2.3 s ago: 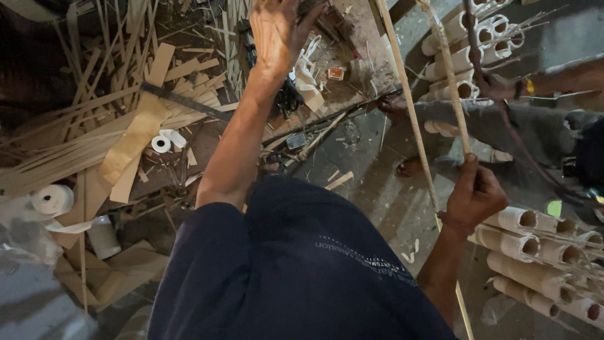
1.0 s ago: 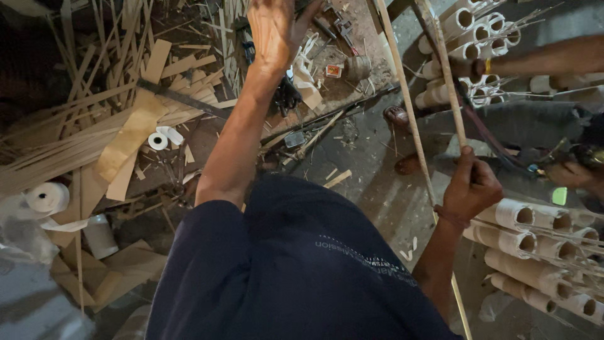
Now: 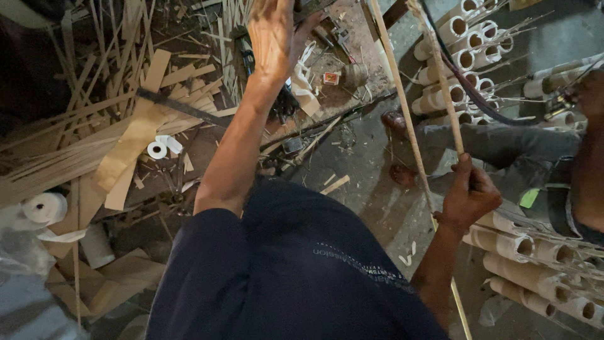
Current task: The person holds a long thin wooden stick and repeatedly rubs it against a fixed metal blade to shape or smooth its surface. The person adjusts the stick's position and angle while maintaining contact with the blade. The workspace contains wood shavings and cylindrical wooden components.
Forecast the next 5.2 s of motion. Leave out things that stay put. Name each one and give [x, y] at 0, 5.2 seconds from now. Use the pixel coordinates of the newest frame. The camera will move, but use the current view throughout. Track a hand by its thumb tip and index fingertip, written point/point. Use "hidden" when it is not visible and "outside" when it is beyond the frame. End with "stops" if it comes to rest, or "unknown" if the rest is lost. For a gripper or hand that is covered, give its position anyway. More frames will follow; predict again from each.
long thin bent wooden stick: [446, 93] [451, 130]
right hand: [467, 154]/[459, 163] [465, 165]/[455, 177]

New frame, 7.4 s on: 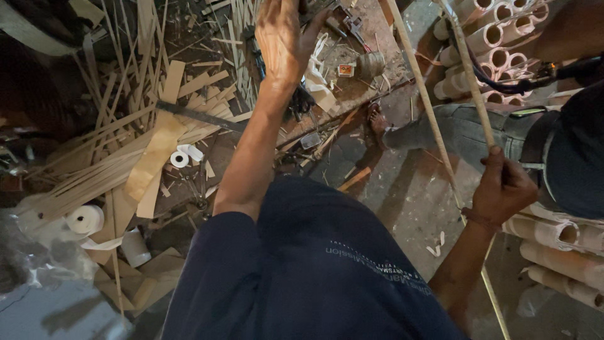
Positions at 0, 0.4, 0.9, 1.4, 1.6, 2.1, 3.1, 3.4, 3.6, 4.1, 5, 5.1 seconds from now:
long thin bent wooden stick: [471, 79] [471, 82] [473, 82] [473, 86] [473, 83] [474, 81] [470, 102] stops
flat dark metal blade: [319, 5] [319, 8] [357, 40] [345, 26] [333, 17] [333, 7] outside stops
left hand: [327, 9]/outside [325, 9]/outside [329, 66]/[307, 44] [332, 53]/[309, 28] [330, 33]/outside [331, 28]/outside [329, 35]/[305, 2] [329, 35]/[305, 0] [327, 33]/outside [324, 34]/[303, 3] [326, 32]/outside [327, 32]/outside
right hand: [497, 149]/[487, 158] [497, 150]/[487, 158] [497, 150]/[487, 158] [497, 150]/[490, 156] [498, 151]/[489, 159] [500, 152]/[492, 157] [500, 175]/[489, 183] [501, 174]/[491, 181] [499, 174]/[487, 183] [498, 182]/[487, 185] [498, 176]/[486, 183] [497, 175]/[487, 182]

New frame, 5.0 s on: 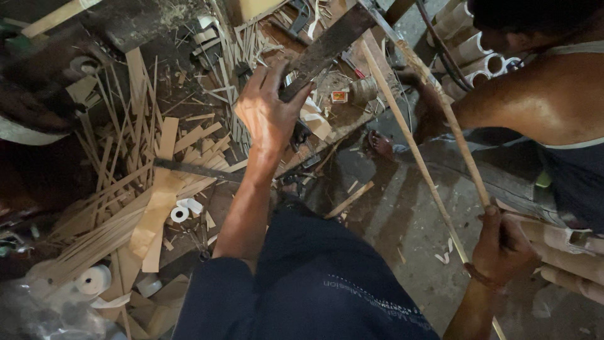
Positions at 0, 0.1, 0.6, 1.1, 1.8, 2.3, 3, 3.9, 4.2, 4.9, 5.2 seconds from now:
long thin bent wooden stick: [460, 137] [459, 137] [459, 135] [459, 133] [448, 146] [441, 152] [448, 145] [457, 139] [457, 135] [458, 132] [457, 137]
flat dark metal blade: [327, 48] [327, 48] [328, 46] [327, 48] [324, 56] [320, 59] [322, 57] [327, 50] stops
left hand: [310, 86]/[283, 61] [311, 85]/[282, 59] [310, 84]/[284, 60] [313, 85]/[286, 61] [306, 92]/[283, 71] [302, 95]/[280, 79] stops
right hand: [495, 211]/[484, 217] [494, 210]/[484, 216] [494, 207]/[486, 211] [493, 205]/[485, 210] [485, 221]/[480, 222] [481, 228]/[476, 227] [489, 222]/[481, 220] [491, 209]/[485, 208] stops

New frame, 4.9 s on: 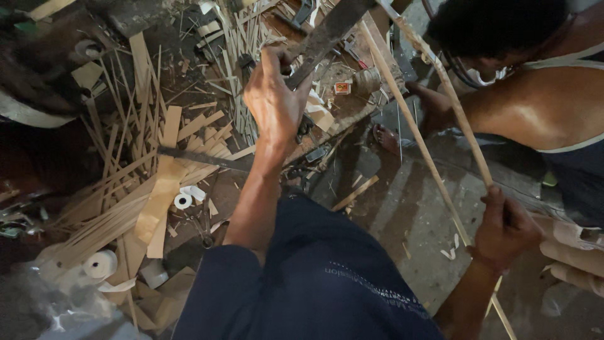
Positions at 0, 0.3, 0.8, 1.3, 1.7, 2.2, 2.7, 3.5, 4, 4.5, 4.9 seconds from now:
long thin bent wooden stick: [462, 119] [462, 124] [466, 135] [462, 132] [461, 130] [460, 129] [460, 127] [464, 124] [463, 119] [463, 115] [462, 114]
flat dark metal blade: [328, 33] [328, 37] [295, 82] [295, 78] [297, 78] [301, 75] [300, 72] [320, 42] [323, 40] [328, 35] [327, 35]
left hand: [310, 71]/[283, 58] [310, 76]/[280, 61] [308, 74]/[276, 55] [304, 73]/[264, 46] [305, 73]/[264, 43] [309, 71]/[271, 42] [307, 72]/[272, 45] [305, 63]/[283, 55] [311, 67]/[284, 58] [310, 67]/[280, 48] [313, 66]/[277, 50]

